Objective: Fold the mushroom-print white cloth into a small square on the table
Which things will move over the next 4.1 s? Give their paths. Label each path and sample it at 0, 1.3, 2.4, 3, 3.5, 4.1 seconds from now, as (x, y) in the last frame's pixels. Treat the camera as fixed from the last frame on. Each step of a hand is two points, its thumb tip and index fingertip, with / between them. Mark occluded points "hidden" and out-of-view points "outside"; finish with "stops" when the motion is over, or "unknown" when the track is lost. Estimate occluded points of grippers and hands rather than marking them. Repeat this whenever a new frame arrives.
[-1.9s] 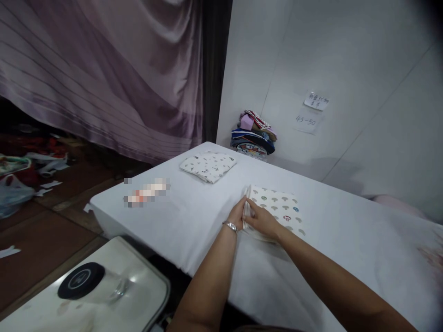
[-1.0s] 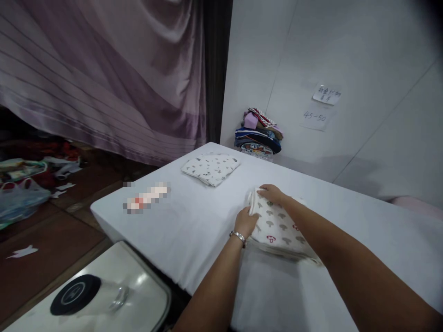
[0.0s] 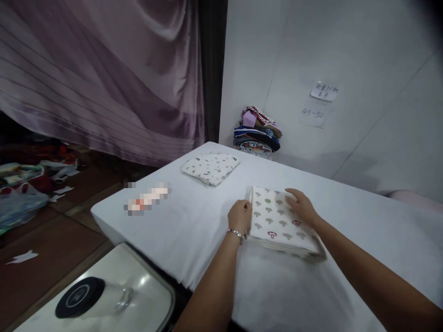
left hand: (251, 205)/(252, 207) (254, 199)/(249, 200) (268, 236)/(269, 228) (269, 235)/(269, 228) (273, 225)/(271, 213) (274, 226)/(271, 214)
right hand: (287, 197)/(283, 191) (314, 230)/(308, 223) (316, 249)/(314, 231) (316, 250)/(310, 235) (316, 252)/(312, 232) (286, 222)/(288, 211)

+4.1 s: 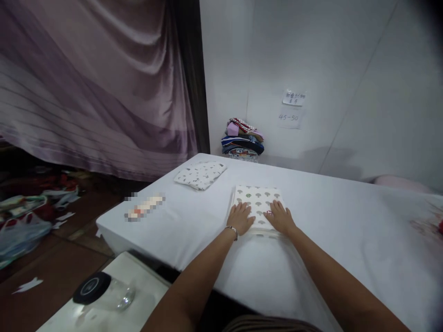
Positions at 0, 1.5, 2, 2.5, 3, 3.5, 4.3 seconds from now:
left hand: (254, 218)/(253, 210) (238, 196)/(236, 199) (236, 197)/(233, 199) (238, 196)/(235, 203) (237, 208)/(234, 213) (237, 214)/(234, 220) (234, 213)/(231, 212)
right hand: (266, 215)/(269, 206) (263, 197)/(267, 190) (255, 201)/(256, 193) (246, 212)/(247, 202) (243, 229)/(241, 216) (241, 237)/(234, 222) (275, 236)/(270, 220)

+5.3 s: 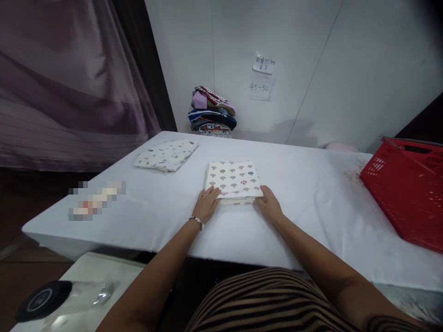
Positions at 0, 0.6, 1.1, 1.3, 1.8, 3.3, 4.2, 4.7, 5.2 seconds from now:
white mushroom-print cloth: (233, 180) (235, 182) (261, 190) (259, 190) (262, 187) (259, 189) stops
left hand: (217, 199)/(222, 193) (217, 205)/(221, 194) (266, 229)/(273, 217) (255, 211)/(260, 207) (227, 187)/(229, 180) (227, 186)/(233, 187) (246, 191)/(249, 183) (246, 192)/(248, 184) (238, 178)/(235, 178)

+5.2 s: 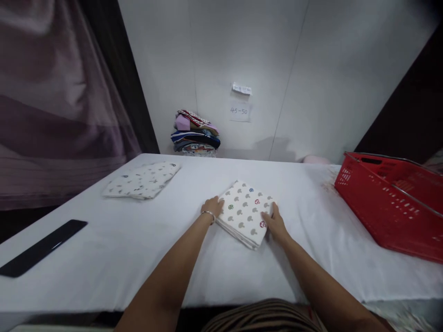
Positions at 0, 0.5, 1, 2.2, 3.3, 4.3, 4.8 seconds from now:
white mushroom-print cloth: (244, 211) (255, 210) (251, 209) (253, 211) (253, 208) stops
left hand: (223, 201)/(220, 201) (238, 219)/(231, 217) (238, 225)/(230, 216) (224, 195)/(223, 187) (237, 196)/(238, 190) (248, 234)/(251, 219) (249, 234)/(253, 221)

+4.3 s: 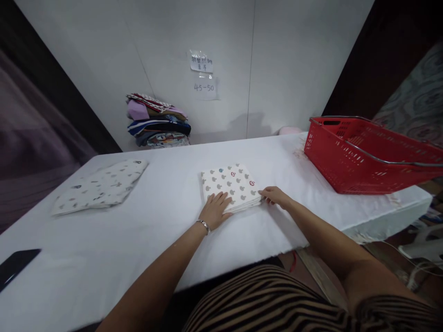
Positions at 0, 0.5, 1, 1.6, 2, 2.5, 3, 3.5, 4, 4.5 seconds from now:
left hand: (231, 213)/(231, 199) (231, 213)/(233, 200) (230, 212)/(233, 199) (227, 215)/(231, 202) (257, 210)/(256, 191) (245, 205)/(252, 191) (244, 201)/(246, 190) (251, 197)/(248, 186) stops
right hand: (258, 192)/(262, 197) (257, 194)/(263, 198) (257, 195)/(262, 200) (257, 199)/(262, 200) (255, 197)/(261, 200) (252, 178)/(250, 175) (241, 168)/(239, 162) (240, 169)/(235, 163) (240, 169)/(235, 166) (243, 165)/(239, 164)

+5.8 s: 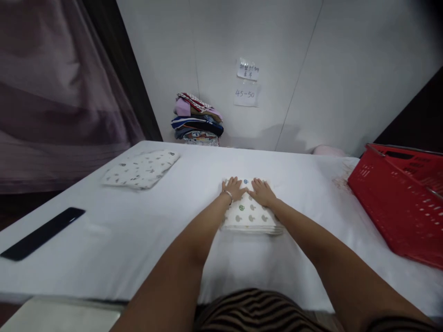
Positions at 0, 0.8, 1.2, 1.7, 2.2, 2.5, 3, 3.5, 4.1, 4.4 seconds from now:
left hand: (246, 191)/(242, 183) (234, 228)/(236, 224) (233, 227)/(236, 225) (230, 227)/(235, 227) (232, 228)/(237, 226) (232, 228)/(237, 229) (242, 228)/(245, 227) stops
right hand: (248, 192)/(249, 183) (260, 229)/(253, 224) (257, 227)/(252, 223) (259, 228)/(252, 226) (258, 228)/(253, 226) (258, 229)/(252, 227) (288, 222)/(279, 217) (286, 228)/(278, 220) (288, 231)/(279, 222) (285, 228)/(277, 222)

